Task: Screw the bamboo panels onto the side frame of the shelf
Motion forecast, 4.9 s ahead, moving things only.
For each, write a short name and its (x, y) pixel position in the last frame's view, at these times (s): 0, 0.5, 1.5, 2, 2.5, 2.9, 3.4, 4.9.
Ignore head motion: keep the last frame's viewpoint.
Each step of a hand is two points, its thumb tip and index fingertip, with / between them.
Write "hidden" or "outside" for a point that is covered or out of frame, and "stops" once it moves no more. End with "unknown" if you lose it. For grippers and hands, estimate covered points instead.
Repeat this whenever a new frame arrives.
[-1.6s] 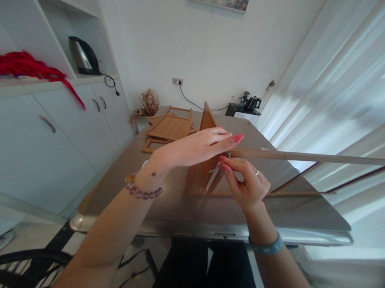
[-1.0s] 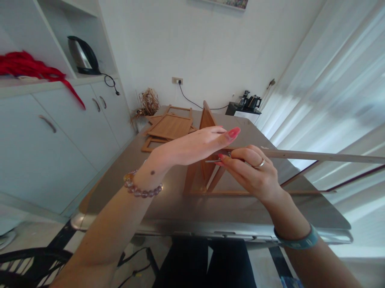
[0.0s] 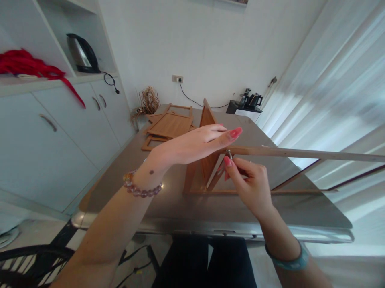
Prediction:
small metal hex key: (230, 157) (219, 163) (229, 153) (248, 144) (231, 157) (216, 163) (215, 155) (219, 164)
long bamboo side frame: (290, 164) (291, 164) (297, 163) (298, 163) (302, 164) (304, 164) (307, 165) (336, 171)
bamboo shelf panel: (208, 137) (208, 137) (209, 137) (208, 137) (209, 136) (210, 135) (212, 136) (216, 139)
right hand: (226, 163)/(228, 177) (218, 167)/(224, 163) (231, 154)/(234, 150) (238, 146)/(243, 159) (236, 159)/(243, 167) (219, 159)/(221, 172) (219, 156)/(233, 161) (231, 163)/(228, 167)

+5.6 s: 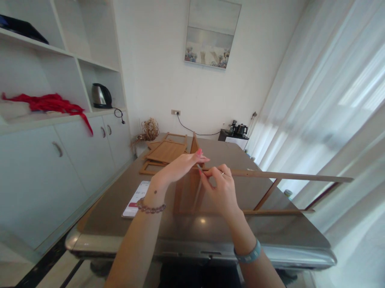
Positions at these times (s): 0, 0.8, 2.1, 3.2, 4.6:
long bamboo side frame: (265, 182) (263, 180) (259, 182) stops
right hand: (203, 174)/(205, 179) (211, 178)/(207, 165) (199, 184)/(200, 184) (193, 177)/(204, 177) (203, 171)/(192, 190)

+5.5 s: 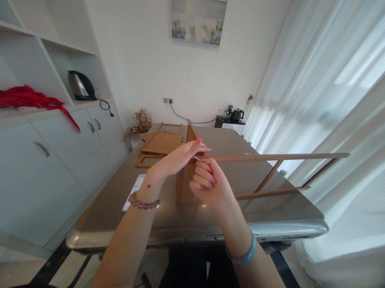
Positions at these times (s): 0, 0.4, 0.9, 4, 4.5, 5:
left hand: (201, 140)/(212, 153) (200, 141)/(213, 154) (198, 140)/(212, 153) (174, 173)/(170, 168) (174, 174)/(170, 168) (171, 165)/(170, 163)
right hand: (202, 161)/(213, 173) (201, 161)/(210, 175) (202, 162)/(205, 181) unknown

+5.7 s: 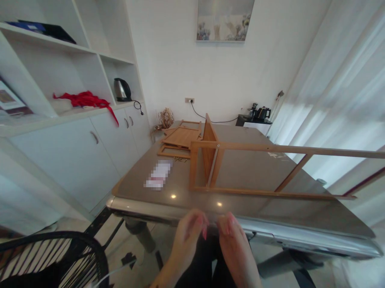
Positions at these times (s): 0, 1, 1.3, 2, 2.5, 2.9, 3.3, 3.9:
left hand: (202, 216)/(204, 230) (208, 217)/(208, 226) (212, 219)/(212, 224) (204, 180)/(203, 175) (199, 182)/(205, 178) stops
right hand: (231, 218)/(225, 235) (216, 220)/(215, 227) (218, 221)/(214, 230) (226, 186)/(225, 192) (211, 196)/(213, 199) (209, 194)/(210, 198) (208, 193)/(209, 196) (207, 192)/(214, 196)

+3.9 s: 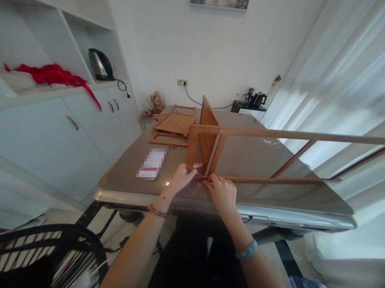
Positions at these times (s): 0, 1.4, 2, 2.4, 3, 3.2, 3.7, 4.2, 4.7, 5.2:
small metal hex key: hidden hidden hidden hidden hidden hidden hidden hidden (212, 240) (216, 211)
small metal screw: (205, 179) (208, 188) stops
left hand: (195, 171)/(204, 165) (196, 182)/(205, 175) (201, 177)/(202, 174) (200, 177)/(201, 171) (202, 180)/(203, 170) (202, 180)/(203, 172) (193, 184)/(180, 168) (205, 210)/(205, 223) (212, 207)/(208, 219) (212, 201)/(207, 213)
right hand: (205, 180)/(212, 184) (208, 191)/(218, 195) (208, 191)/(218, 195) (207, 190)/(216, 192) (207, 190)/(217, 185) (207, 191)/(217, 184) (227, 210)/(223, 204) unknown

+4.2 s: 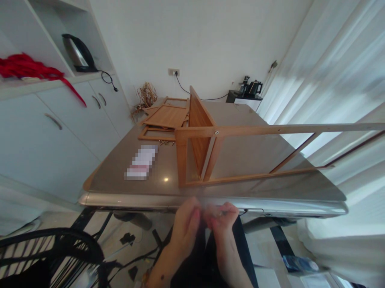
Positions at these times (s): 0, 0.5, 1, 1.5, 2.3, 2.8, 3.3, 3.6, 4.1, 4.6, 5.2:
small metal hex key: hidden (205, 240) (209, 209) (210, 189) (208, 188) (206, 190) (208, 198) (210, 205) (207, 203) (206, 200) (206, 200)
long bamboo side frame: (285, 138) (285, 138) (285, 138) (285, 138) (282, 139) (282, 139) (285, 142) (288, 146) stops
bamboo shelf panel: (200, 123) (200, 123) (200, 123) (200, 123) (201, 124) (201, 124) (201, 129) stops
small metal screw: (202, 184) (202, 184) (202, 184) (202, 184) (202, 184) (201, 185) (203, 191) (204, 196) (203, 194) stops
left hand: (197, 210)/(199, 222) (205, 205)/(201, 217) (205, 199)/(201, 211) (178, 177)/(173, 174) (191, 171)/(188, 170) (192, 171)/(191, 179) (194, 178)/(192, 186) (194, 184)/(192, 195) (193, 182)/(189, 194) (194, 182)/(190, 192) (193, 181)/(191, 189)

